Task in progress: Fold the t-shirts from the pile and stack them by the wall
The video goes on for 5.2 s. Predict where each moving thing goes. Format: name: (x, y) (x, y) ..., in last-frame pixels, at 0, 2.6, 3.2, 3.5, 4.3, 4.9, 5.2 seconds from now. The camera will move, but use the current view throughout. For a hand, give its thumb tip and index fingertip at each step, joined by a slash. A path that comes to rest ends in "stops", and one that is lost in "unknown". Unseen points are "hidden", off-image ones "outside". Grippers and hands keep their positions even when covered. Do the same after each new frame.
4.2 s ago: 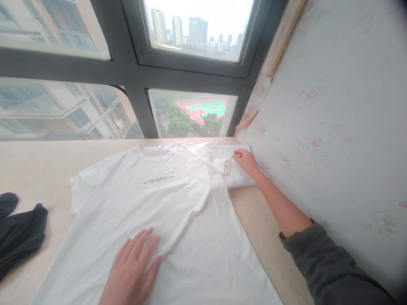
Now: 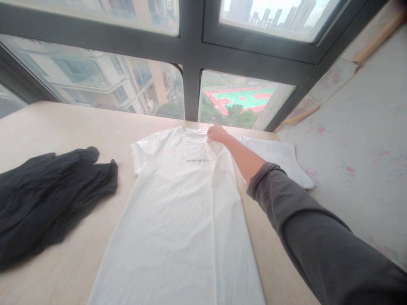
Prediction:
white t-shirt with chest print: (183, 208) (188, 197) (190, 198) (184, 202) (185, 235) (185, 242) (184, 243)
right hand: (209, 138)/(207, 139) (219, 123)/(213, 121) (214, 129)/(209, 129) (207, 146)/(205, 141) (239, 261)/(229, 246) outside outside

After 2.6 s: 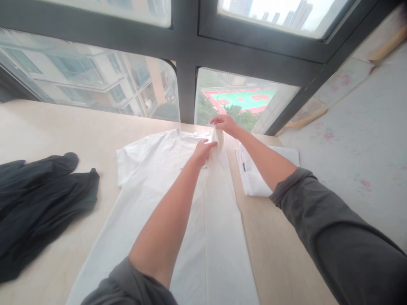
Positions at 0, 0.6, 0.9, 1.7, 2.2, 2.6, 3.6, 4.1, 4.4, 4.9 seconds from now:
white t-shirt with chest print: (181, 212) (183, 212) (175, 220) (174, 266) (172, 280) (171, 281) (165, 266) (154, 263) (174, 243) (179, 238)
left hand: (218, 142)/(212, 141) (209, 155)/(211, 146) (241, 261)/(237, 230) outside outside outside unknown
right hand: (217, 128)/(211, 125) (212, 134)/(206, 133) (203, 153)/(202, 147) (239, 299)/(228, 280) outside outside (105, 182)/(112, 175) (115, 181)/(109, 181) (204, 214)/(197, 215) (281, 267)/(273, 260)

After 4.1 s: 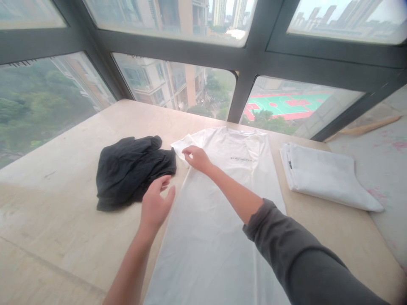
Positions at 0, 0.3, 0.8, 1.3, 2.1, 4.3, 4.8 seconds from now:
white t-shirt with chest print: (219, 212) (224, 208) (227, 206) (230, 205) (227, 204) (240, 206) (242, 207)
left hand: (173, 185)/(170, 177) (182, 143)/(175, 137) (178, 134)/(175, 133) (215, 138)/(212, 136) (206, 154)/(202, 142) unknown
right hand: (188, 154)/(183, 154) (259, 187)/(252, 187) (324, 251)/(314, 247) (323, 249)/(313, 244) (323, 248)/(313, 244) (227, 125)/(226, 121) (240, 129)/(236, 125)

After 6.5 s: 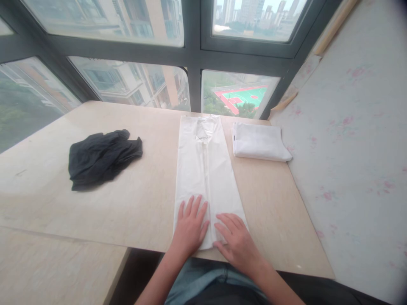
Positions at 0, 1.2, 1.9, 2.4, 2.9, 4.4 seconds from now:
white t-shirt with chest print: (207, 178) (207, 178) (207, 178) (207, 194) (206, 204) (207, 188)
left hand: (206, 220)/(208, 204) (202, 230)/(205, 220) (198, 261)/(200, 242) (183, 278)/(195, 271) unknown
right hand: (219, 238)/(215, 224) (233, 243)/(222, 237) (236, 259)/(227, 237) (246, 264)/(232, 261) (261, 250)/(251, 247) (205, 140)/(202, 139)

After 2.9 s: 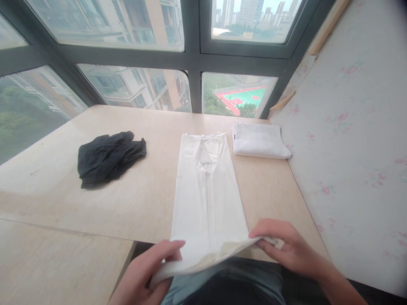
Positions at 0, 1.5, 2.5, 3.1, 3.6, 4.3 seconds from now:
white t-shirt with chest print: (207, 199) (208, 184) (207, 182) (203, 177) (204, 184) (207, 202)
right hand: (259, 240)/(249, 238) (206, 140)/(203, 139) (206, 139)/(203, 141) (216, 154)/(210, 151) (240, 236)/(232, 217) (245, 255)/(235, 248)

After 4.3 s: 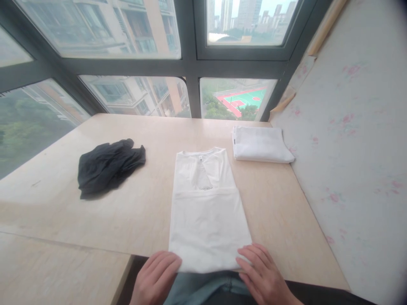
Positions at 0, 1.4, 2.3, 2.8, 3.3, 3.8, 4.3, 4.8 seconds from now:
white t-shirt with chest print: (207, 212) (200, 184) (209, 198) (209, 200) (208, 199) (254, 135) (257, 135) (258, 139)
left hand: (173, 268)/(182, 265) (180, 172)/(177, 162) (206, 205)/(206, 190) (177, 196)/(175, 197) (182, 193)/(182, 193) (221, 126)/(220, 125) (242, 143)/(237, 135) (240, 145)/(236, 136)
right hand: (248, 270)/(238, 263) (220, 161)/(217, 154) (221, 196)/(220, 183) (240, 192)/(241, 189) (238, 191)/(235, 188) (300, 119)/(297, 116) (283, 141)/(283, 136) (291, 142)/(286, 142)

